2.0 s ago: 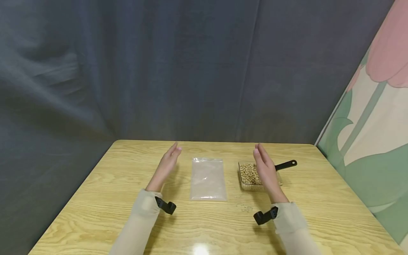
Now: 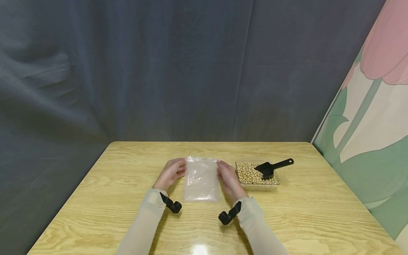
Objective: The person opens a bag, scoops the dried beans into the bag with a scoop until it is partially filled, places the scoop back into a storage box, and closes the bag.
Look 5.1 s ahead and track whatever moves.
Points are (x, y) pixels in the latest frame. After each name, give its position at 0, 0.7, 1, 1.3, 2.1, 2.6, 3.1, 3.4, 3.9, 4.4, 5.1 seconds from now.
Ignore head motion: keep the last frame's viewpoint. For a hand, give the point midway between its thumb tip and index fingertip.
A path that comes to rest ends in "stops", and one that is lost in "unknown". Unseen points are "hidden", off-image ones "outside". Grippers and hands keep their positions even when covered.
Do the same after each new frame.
left hand: (191, 161) (190, 159) (190, 156) (192, 154) (199, 149) (204, 152) stops
right hand: (224, 161) (221, 161) (219, 160) (217, 161) (221, 167) (222, 163) (222, 165) (222, 167) stops

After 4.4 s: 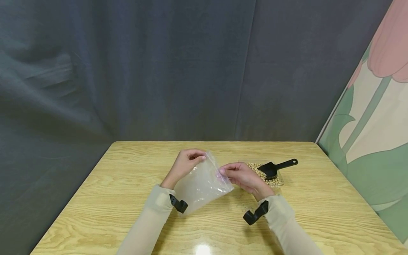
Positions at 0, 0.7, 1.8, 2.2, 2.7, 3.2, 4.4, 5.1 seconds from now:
left hand: (211, 156) (209, 154) (218, 167) (217, 167) (217, 166) (215, 166) stops
right hand: (223, 172) (223, 169) (222, 168) (219, 167) (219, 167) stops

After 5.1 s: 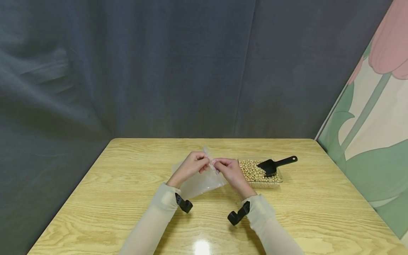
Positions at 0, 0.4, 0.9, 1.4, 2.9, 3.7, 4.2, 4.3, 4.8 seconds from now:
left hand: (212, 164) (211, 164) (210, 165) (210, 167) (210, 169) (212, 155) (212, 161) (212, 162) (216, 164)
right hand: (216, 162) (220, 161) (221, 160) (222, 158) (225, 157) (224, 158) (222, 160) stops

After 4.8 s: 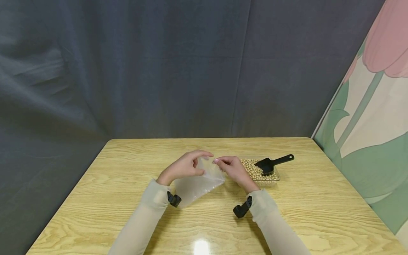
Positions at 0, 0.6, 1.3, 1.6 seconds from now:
right hand: (218, 161) (218, 162) (221, 164) (229, 158)

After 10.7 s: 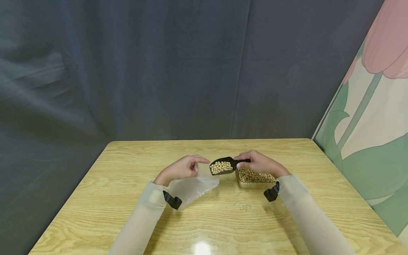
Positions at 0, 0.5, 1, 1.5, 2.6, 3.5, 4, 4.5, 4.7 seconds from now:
black plastic scoop: (226, 165) (225, 165) (225, 166) (226, 166) (226, 166) (226, 164) (227, 163) (236, 159) (243, 158)
right hand: (239, 163) (239, 163) (239, 163) (238, 162) (238, 161) (237, 161) (238, 161) (248, 156) (256, 155)

